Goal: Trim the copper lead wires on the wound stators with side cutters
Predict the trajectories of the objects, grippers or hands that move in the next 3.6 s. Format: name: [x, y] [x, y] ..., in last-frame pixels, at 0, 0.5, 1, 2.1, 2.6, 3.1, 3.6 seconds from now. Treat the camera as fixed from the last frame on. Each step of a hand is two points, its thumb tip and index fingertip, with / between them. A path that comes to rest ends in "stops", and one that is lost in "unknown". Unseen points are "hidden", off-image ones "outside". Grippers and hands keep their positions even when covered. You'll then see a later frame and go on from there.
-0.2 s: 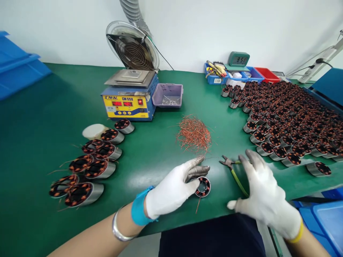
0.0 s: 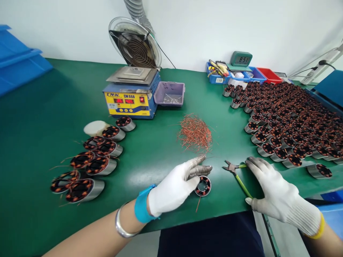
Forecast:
green-handled side cutters: [237, 173] [239, 168] [226, 173] [221, 170] [217, 166] [213, 166] [217, 166]
right hand: [249, 193]/[247, 162] [250, 172]/[242, 160] [240, 171]/[225, 159] [235, 166]/[222, 160] [227, 160]/[216, 152] [224, 157]/[210, 151] [228, 161]/[223, 157]

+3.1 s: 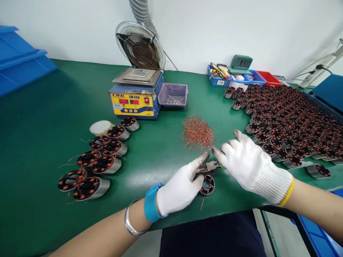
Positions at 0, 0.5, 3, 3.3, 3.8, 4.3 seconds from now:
green-handled side cutters: [218, 166] [221, 165] [257, 164] stops
copper-wound stator: [91, 188] [91, 188] [184, 188] [212, 181] stops
left hand: [205, 178]/[211, 150] [206, 177]/[207, 150] [184, 193]/[183, 193] [214, 189]/[209, 151] [213, 185]/[208, 149] [209, 186]/[210, 149]
right hand: [228, 157]/[214, 151] [231, 161]/[226, 157] [236, 199]/[235, 179] [220, 190]/[222, 174] [228, 169]/[225, 172] [232, 167]/[232, 169]

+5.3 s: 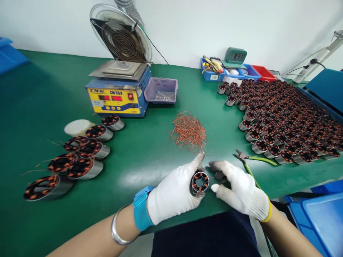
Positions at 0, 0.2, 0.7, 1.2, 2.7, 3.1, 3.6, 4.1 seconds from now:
copper-wound stator: [200, 182] [200, 182] [199, 182] [198, 182] [189, 184] [197, 186] stops
left hand: [199, 187]/[204, 151] [198, 188]/[205, 152] [196, 197]/[204, 155] [200, 189]/[197, 181] unknown
right hand: [215, 183]/[210, 171] [214, 180]/[208, 180] [218, 187]/[214, 175] [214, 188]/[213, 167] [203, 190]/[204, 188] [224, 184]/[218, 184] [210, 186]/[209, 191] [209, 185]/[210, 187]

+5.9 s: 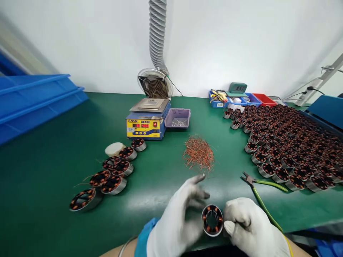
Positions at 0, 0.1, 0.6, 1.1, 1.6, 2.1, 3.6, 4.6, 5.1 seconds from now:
green-handled side cutters: [255, 186] [255, 186] [255, 186] [255, 186] [255, 186] [250, 189] [221, 193] [240, 186] [240, 186]
copper-wound stator: [212, 220] [211, 216] [205, 209] [202, 204] [194, 197] [195, 206] [195, 198] [217, 202] [211, 209]
left hand: [206, 211]/[207, 216] [209, 200]/[213, 215] [207, 216]/[212, 204] [203, 210]/[207, 193] [198, 198]/[200, 199] [202, 191]/[203, 192] [205, 199]/[201, 188] [200, 222]/[194, 225] unknown
right hand: [220, 227]/[233, 234] [221, 226]/[231, 233] [216, 205]/[219, 217] [227, 196]/[224, 197] [254, 217]/[257, 187] [264, 195]/[257, 185] [228, 199]/[221, 184] [221, 211]/[217, 185] [213, 218]/[212, 190]

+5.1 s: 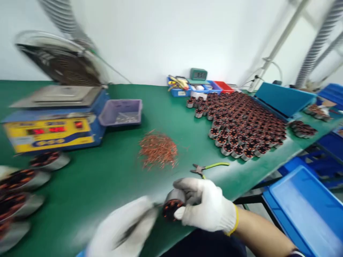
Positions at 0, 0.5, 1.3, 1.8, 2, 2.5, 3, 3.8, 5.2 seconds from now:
green-handled side cutters: [205, 171] [205, 171] [205, 171] [205, 171] [205, 171] [213, 176] [210, 173] [194, 181] [186, 182]
copper-wound stator: [174, 206] [180, 200] [178, 198] [170, 197] [171, 200] [174, 207] [172, 205] stops
right hand: [175, 215]/[176, 185] [178, 207]/[179, 186] [176, 200]/[181, 180] [162, 212]/[170, 200] unknown

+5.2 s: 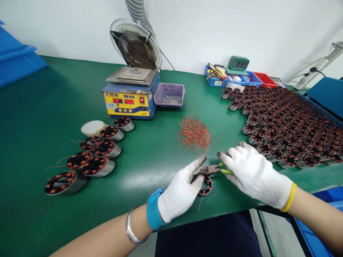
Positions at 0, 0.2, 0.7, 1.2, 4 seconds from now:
green-handled side cutters: [220, 169] [218, 169] [229, 171] [234, 159] [246, 161]
copper-wound stator: [65, 183] [65, 183] [65, 183] [65, 183] [165, 193]
left hand: [204, 176]/[205, 156] [204, 176]/[206, 156] [205, 176]/[205, 156] [206, 178]/[205, 159] [174, 193]/[159, 166]
right hand: [228, 170]/[221, 154] [226, 171]/[221, 158] [235, 173]/[231, 160] [235, 165]/[236, 154] unknown

